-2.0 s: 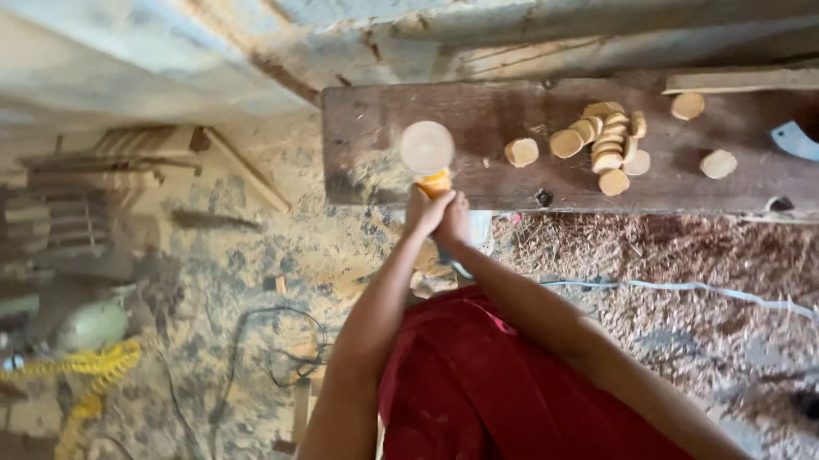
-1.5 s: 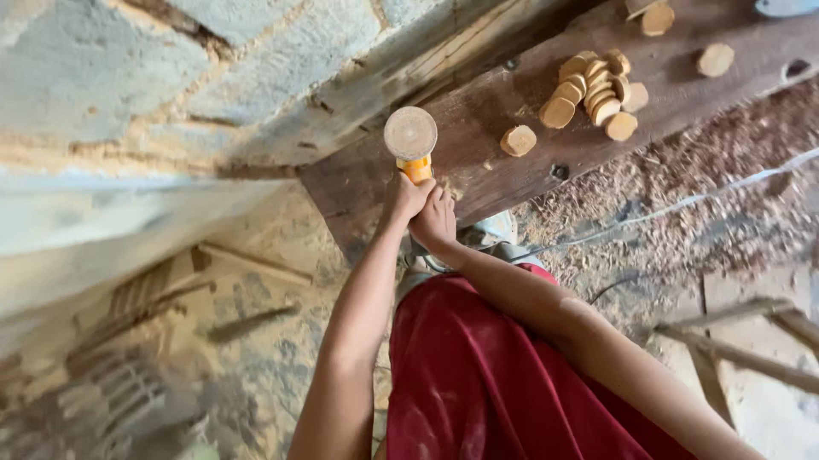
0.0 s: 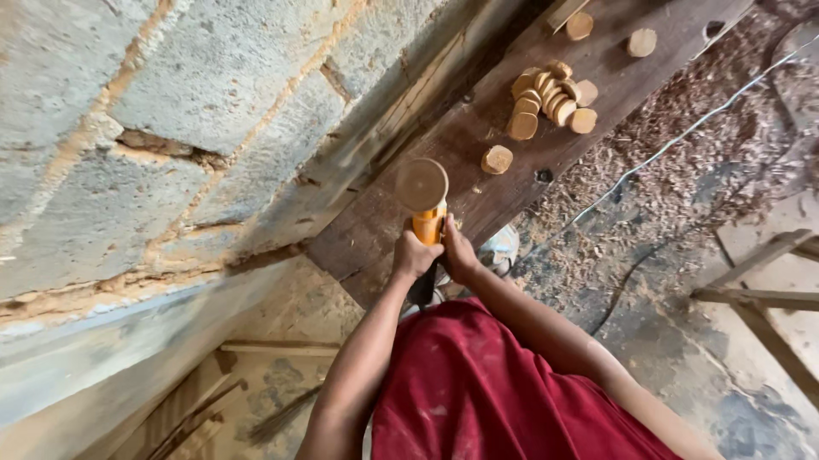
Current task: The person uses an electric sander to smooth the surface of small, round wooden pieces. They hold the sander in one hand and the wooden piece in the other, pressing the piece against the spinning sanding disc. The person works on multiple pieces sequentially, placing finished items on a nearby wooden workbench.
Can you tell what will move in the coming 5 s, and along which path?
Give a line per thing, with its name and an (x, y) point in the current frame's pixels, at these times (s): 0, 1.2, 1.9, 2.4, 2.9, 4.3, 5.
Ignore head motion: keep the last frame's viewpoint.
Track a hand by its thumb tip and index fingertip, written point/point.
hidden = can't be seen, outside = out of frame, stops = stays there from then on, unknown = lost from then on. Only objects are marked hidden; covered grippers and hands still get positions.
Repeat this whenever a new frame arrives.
yellow electric disc sander: (427, 222) (406, 234) (412, 239) (429, 183) (419, 233) (394, 184) (382, 173)
small round wooden piece: (498, 158) (498, 158) (517, 221) (564, 204) (532, 212) (501, 172) (388, 148)
left hand: (442, 243)/(421, 218) (428, 242)/(404, 242) (437, 244)/(411, 241) (452, 197)/(431, 197) (436, 245)/(410, 233) (420, 190)/(391, 200) (404, 175)/(377, 189)
right hand: (452, 216)/(426, 218) (445, 211)/(446, 188) (515, 230)/(521, 215) (564, 215)/(569, 205) (516, 222)/(521, 207) (464, 207)/(466, 205) (347, 193)/(354, 196)

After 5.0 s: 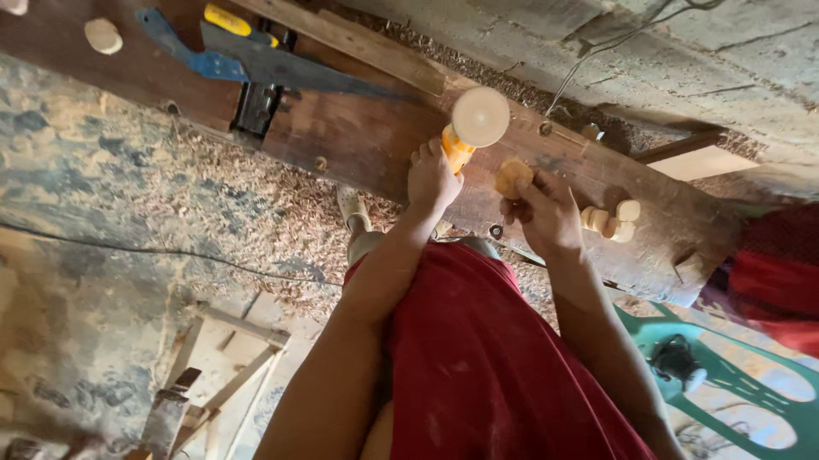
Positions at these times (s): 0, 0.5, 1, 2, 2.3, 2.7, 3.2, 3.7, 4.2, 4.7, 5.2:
yellow electric disc sander: (457, 148) (462, 145) (460, 140) (463, 132) (452, 126) stops
small round wooden piece: (513, 178) (511, 142) (494, 124) (493, 111) (471, 111) (475, 105) (471, 99) (477, 93) (466, 107) stops
left hand: (458, 171)/(437, 142) (463, 171)/(440, 139) (458, 168)/(437, 140) (456, 159)/(436, 134) (443, 154)/(429, 134) (447, 159)/(430, 133) (447, 156)/(429, 131) (452, 159)/(433, 133) (448, 153)/(431, 132) stops
right hand: (523, 179)/(510, 177) (514, 141)/(525, 150) (499, 127)/(505, 133) (495, 112)/(494, 103) (473, 120)/(476, 111) (476, 108)/(480, 106) (471, 101)/(478, 102) (474, 97)/(477, 101) (468, 110)/(470, 107) (469, 101)/(471, 101) (466, 111)/(470, 107)

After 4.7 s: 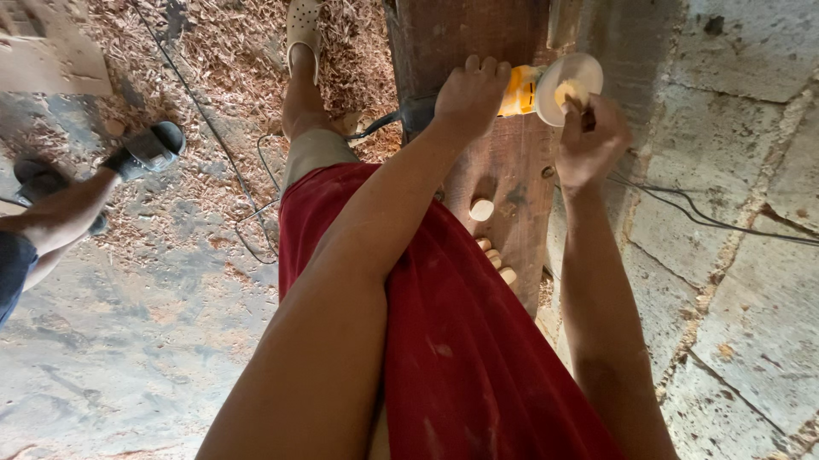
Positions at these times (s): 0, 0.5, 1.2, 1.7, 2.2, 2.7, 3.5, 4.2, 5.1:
small round wooden piece: (571, 96) (576, 106) (568, 102) (584, 99) (579, 101) (572, 96) (583, 95) (561, 95) (586, 106)

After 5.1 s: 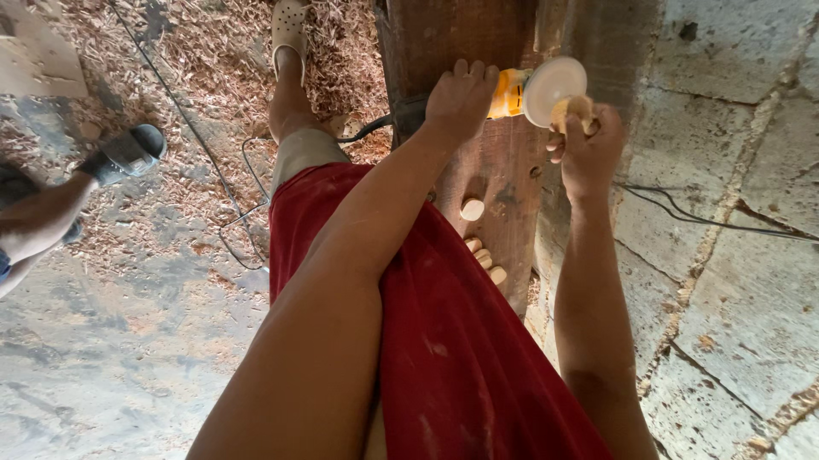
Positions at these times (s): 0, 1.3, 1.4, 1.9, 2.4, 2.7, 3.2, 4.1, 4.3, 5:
small round wooden piece: (573, 112) (570, 101) (568, 104) (552, 108) (547, 103) (546, 93) (560, 109) (555, 99) (557, 99) (550, 103)
right hand: (571, 112)/(572, 110) (560, 103)/(564, 101) (559, 114)/(562, 108) (549, 113)/(562, 108) (546, 107)/(557, 109) (544, 100)/(552, 98) (559, 107)/(558, 105) (555, 104)/(562, 105) (559, 100)/(566, 103) (548, 104)/(559, 105)

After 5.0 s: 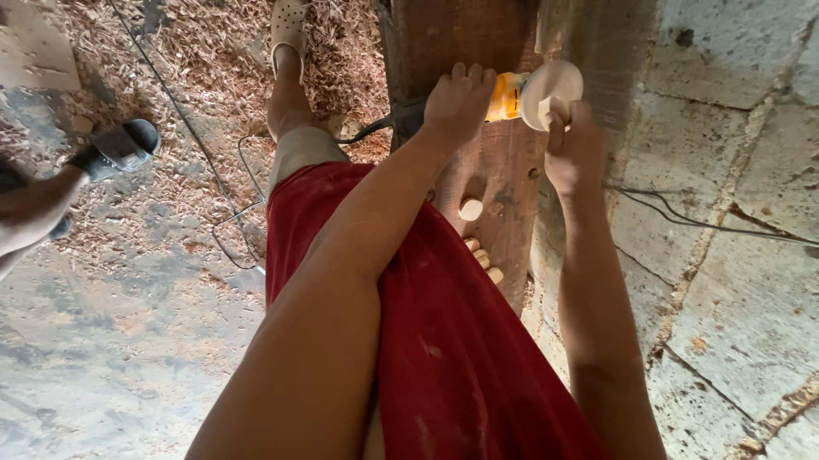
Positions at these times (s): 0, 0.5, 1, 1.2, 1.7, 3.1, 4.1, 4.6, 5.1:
right hand: (551, 112)/(562, 113) (547, 110)/(555, 107) (555, 104)/(555, 105) (567, 105)/(561, 112) (554, 109)/(563, 117) (564, 114)/(557, 119) (558, 112)/(558, 112) (545, 111)/(555, 111) (542, 111)/(553, 113)

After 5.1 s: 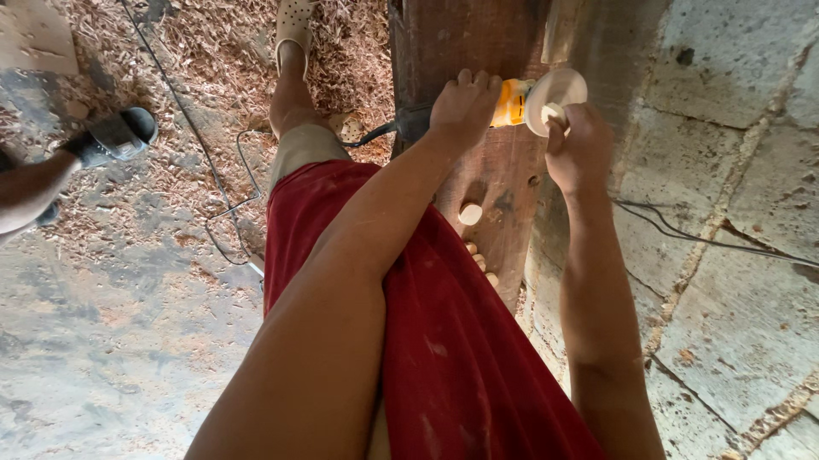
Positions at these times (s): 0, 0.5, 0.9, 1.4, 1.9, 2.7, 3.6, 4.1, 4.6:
small round wooden piece: (554, 115) (565, 112) (555, 112) (554, 105) (560, 115) (562, 116) (553, 113) (574, 119) (557, 117)

